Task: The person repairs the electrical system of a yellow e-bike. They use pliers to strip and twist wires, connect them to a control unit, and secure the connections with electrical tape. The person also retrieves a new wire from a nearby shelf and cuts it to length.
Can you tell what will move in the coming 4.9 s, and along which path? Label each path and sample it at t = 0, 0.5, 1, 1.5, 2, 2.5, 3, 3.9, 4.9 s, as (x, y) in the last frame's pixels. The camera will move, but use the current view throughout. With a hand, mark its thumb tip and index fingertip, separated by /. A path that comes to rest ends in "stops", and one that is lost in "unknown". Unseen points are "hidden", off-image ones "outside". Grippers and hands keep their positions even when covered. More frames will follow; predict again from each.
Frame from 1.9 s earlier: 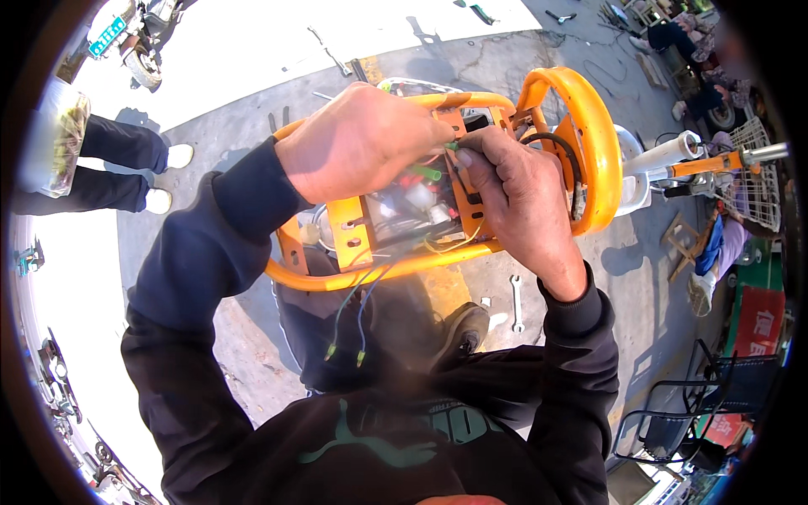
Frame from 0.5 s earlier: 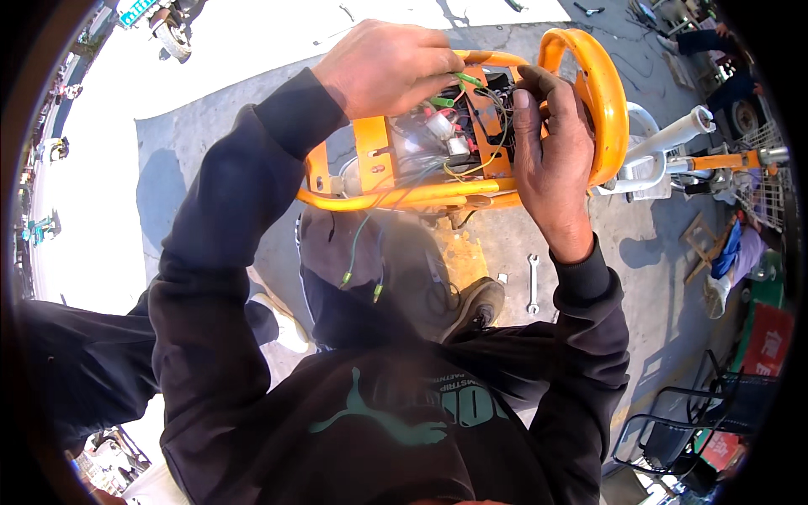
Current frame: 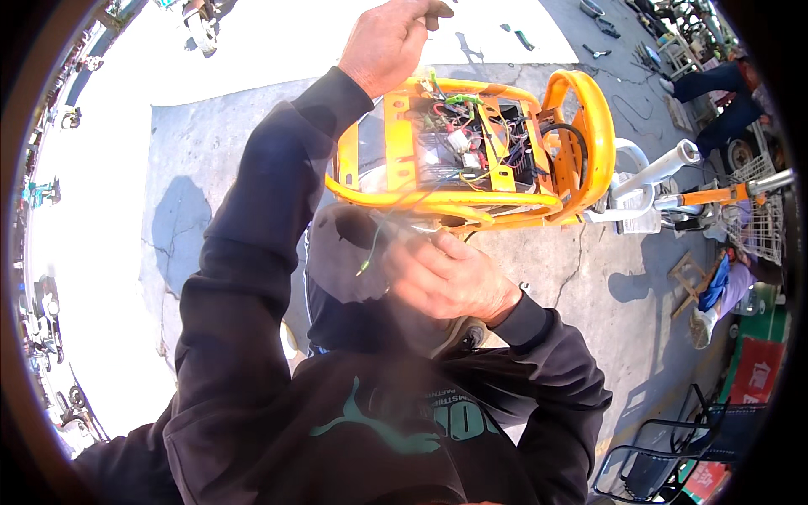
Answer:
blue wire with green terminal: (407, 230) (514, 140) (501, 149) (501, 124) (493, 144) (494, 131) (492, 137) hidden (488, 147)
multicolored wiring bundle with connectors: (457, 124) (462, 117) (456, 122) (463, 122) (470, 143) (468, 132) (470, 139) (471, 142) (474, 145)
left hand: (420, 25)/(441, 15) (431, 81)/(446, 76) (425, 86)/(437, 81) (453, 106)/(455, 98) (459, 121)/(469, 110) (458, 113)/(469, 107) (451, 117)/(460, 109) (430, 115)/(436, 111) (458, 134)/(466, 129)
right hand: (412, 279)/(400, 262) (538, 123)/(525, 109) (538, 127)/(517, 108) (529, 109)/(515, 105) (510, 144)/(510, 130) (506, 130)/(502, 124) (500, 147)/(499, 141) (476, 137)/(480, 142) (493, 140)/(489, 145)

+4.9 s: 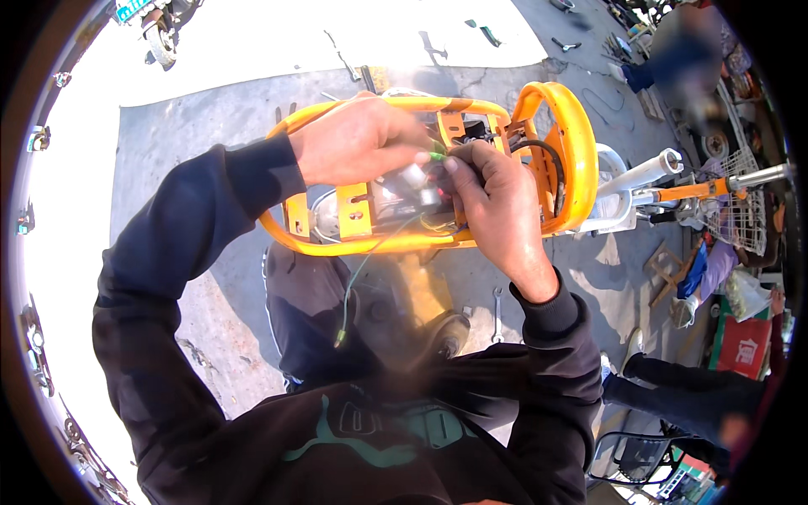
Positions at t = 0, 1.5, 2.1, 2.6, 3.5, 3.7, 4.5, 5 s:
teal wire with green terminal: (350, 285) (350, 285) (479, 166) (474, 137) (466, 150) (465, 156) (465, 160) (464, 171)
multicolored wiring bundle with connectors: (427, 174) (414, 184) (426, 164) (441, 157) (437, 162) stops
left hand: (409, 160)/(418, 152) (360, 75)/(380, 60) (398, 90)/(399, 78) (443, 113)/(452, 108) (438, 126)/(445, 118) (437, 129)/(451, 122) (439, 137)/(456, 125) (436, 147)/(456, 135)
right hand: (449, 164)/(445, 169) (458, 232)/(470, 210) (492, 134)/(488, 113) (481, 132)/(486, 126) (475, 158)/(480, 151) (474, 160)/(477, 152) (475, 151)/(471, 150) (472, 162)/(467, 157)

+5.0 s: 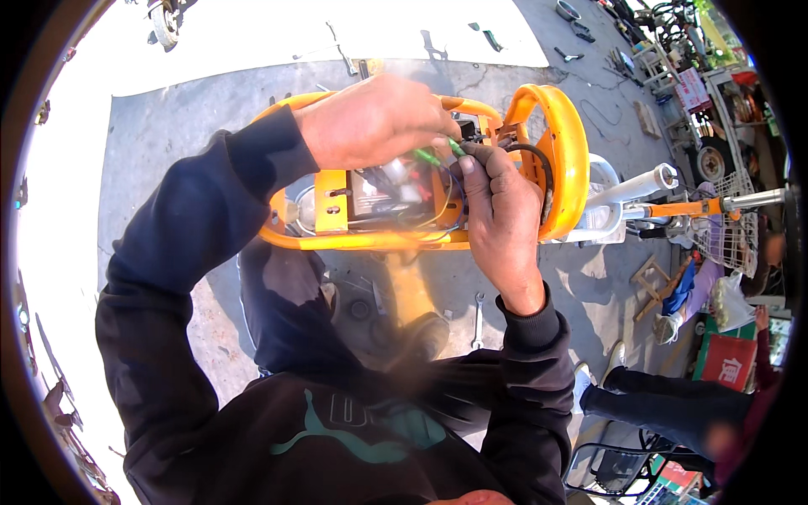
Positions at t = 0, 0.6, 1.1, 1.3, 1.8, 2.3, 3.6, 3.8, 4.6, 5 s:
left hand: (430, 143)/(452, 132) (418, 148)/(444, 137) (412, 159)/(447, 148) (415, 159)/(447, 147) (427, 143)/(440, 133) (423, 144)/(441, 135) (307, 167)/(332, 130) (309, 189)/(317, 160) (428, 118)/(425, 94) (409, 225)/(395, 198)
right hand: (466, 161)/(461, 156) (463, 166)/(461, 165) (455, 167)/(460, 167) (455, 172)/(457, 166) (459, 164)/(464, 152) (464, 165)/(465, 154) (634, 225)/(602, 195) (537, 197)/(562, 167) (530, 202)/(574, 181) (520, 193)/(564, 178)

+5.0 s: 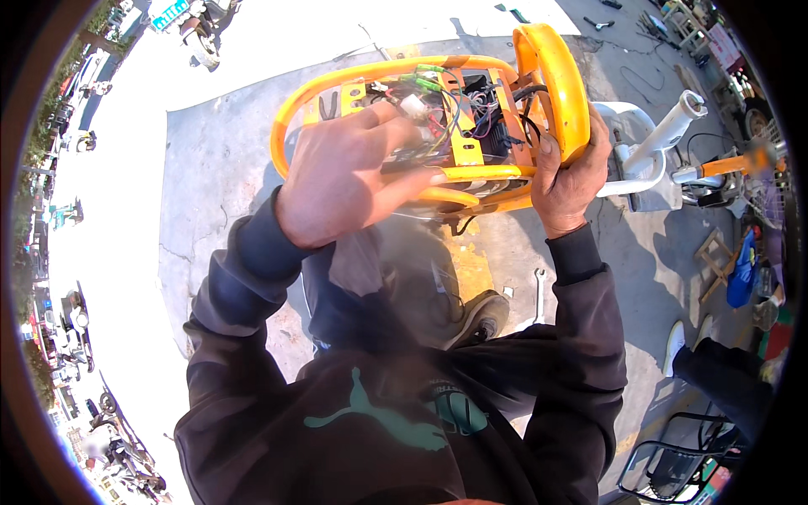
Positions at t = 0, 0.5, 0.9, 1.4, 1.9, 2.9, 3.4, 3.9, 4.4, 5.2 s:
multicolored wiring bundle with connectors: (439, 104) (453, 98) (430, 117) (460, 120) (465, 116) (471, 115) (478, 118) (472, 114) (472, 114) (449, 112)
left hand: (425, 165)/(409, 141) (439, 69)/(433, 88) (395, 104)/(411, 122) (464, 112)/(444, 103) (442, 101)/(445, 81) (440, 147)/(448, 132) (446, 171)/(458, 155) (435, 143)/(431, 128) (419, 162)/(443, 127) (315, 88)/(306, 57)
right hand: (537, 131)/(578, 110) (525, 129)/(563, 103) (541, 140)/(579, 109) (463, 144)/(455, 148) (483, 136)/(480, 154) (497, 150)/(500, 174) (501, 166)/(484, 166) (503, 150)/(493, 160) (485, 172)/(478, 177) (518, 277)/(529, 276)

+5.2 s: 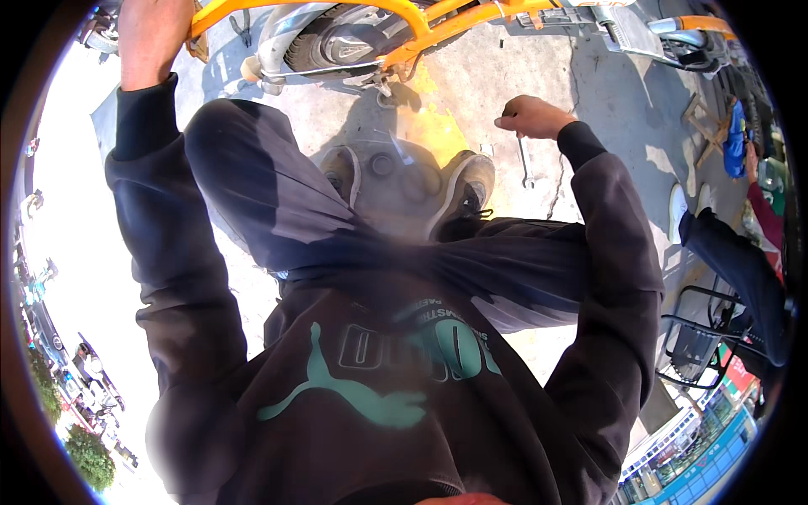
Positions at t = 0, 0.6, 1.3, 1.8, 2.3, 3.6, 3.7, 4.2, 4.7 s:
large metal scissors: (409, 165) (403, 161) hidden hidden hidden hidden hidden hidden outside
right hand: (496, 123)/(508, 122) (421, 180)/(426, 167) (394, 176)/(403, 167) (387, 220)/(397, 211) (399, 159)/(466, 145) (121, 199)/(156, 170) (101, 161)/(132, 130) (106, 107)/(138, 78) outside

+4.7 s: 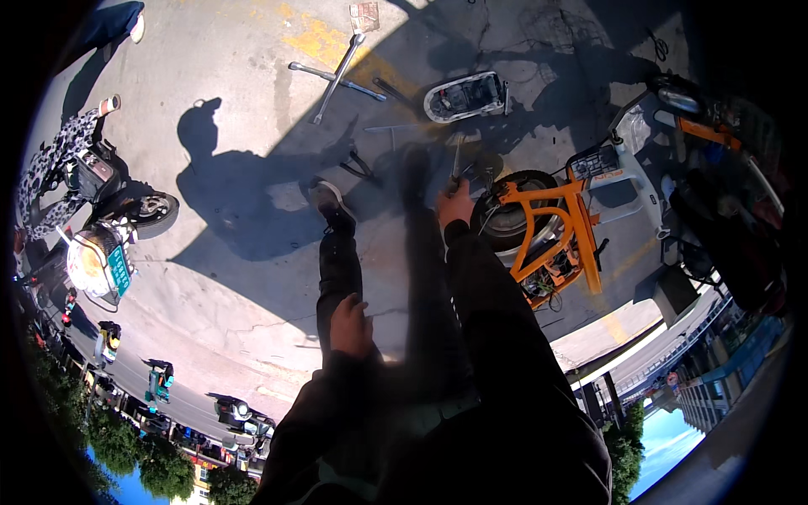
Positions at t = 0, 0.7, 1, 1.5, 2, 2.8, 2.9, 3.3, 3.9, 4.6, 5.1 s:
large metal scissors: (456, 173) (457, 107) (434, 121) outside hidden outside outside outside hidden hidden hidden
short red wire with white plug: hidden (444, 114) (405, 127) outside hidden outside outside outside hidden hidden hidden
left hand: (370, 324)/(361, 307) (348, 278)/(343, 268) (355, 191)/(357, 180) outside unknown
right hand: (440, 196)/(456, 183) (442, 110)/(451, 106) (407, 133)/(416, 122) outside unknown

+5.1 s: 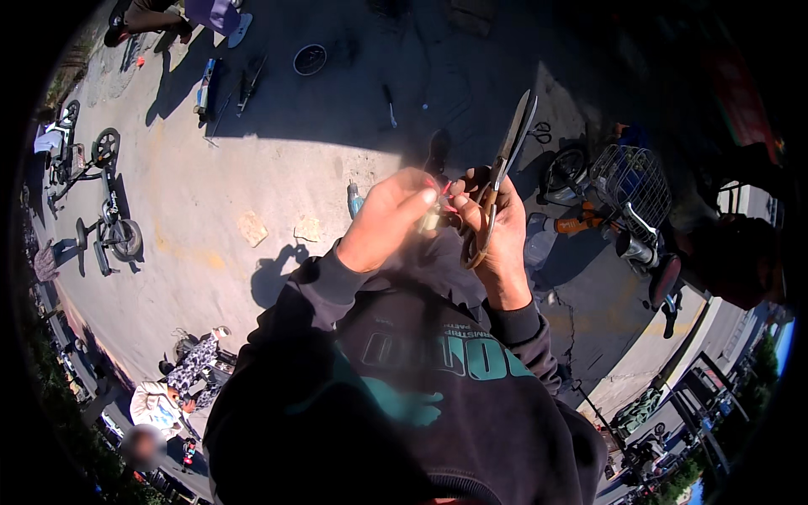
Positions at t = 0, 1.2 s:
left hand: (431, 193)/(435, 191) outside
right hand: (458, 192)/(468, 172) outside

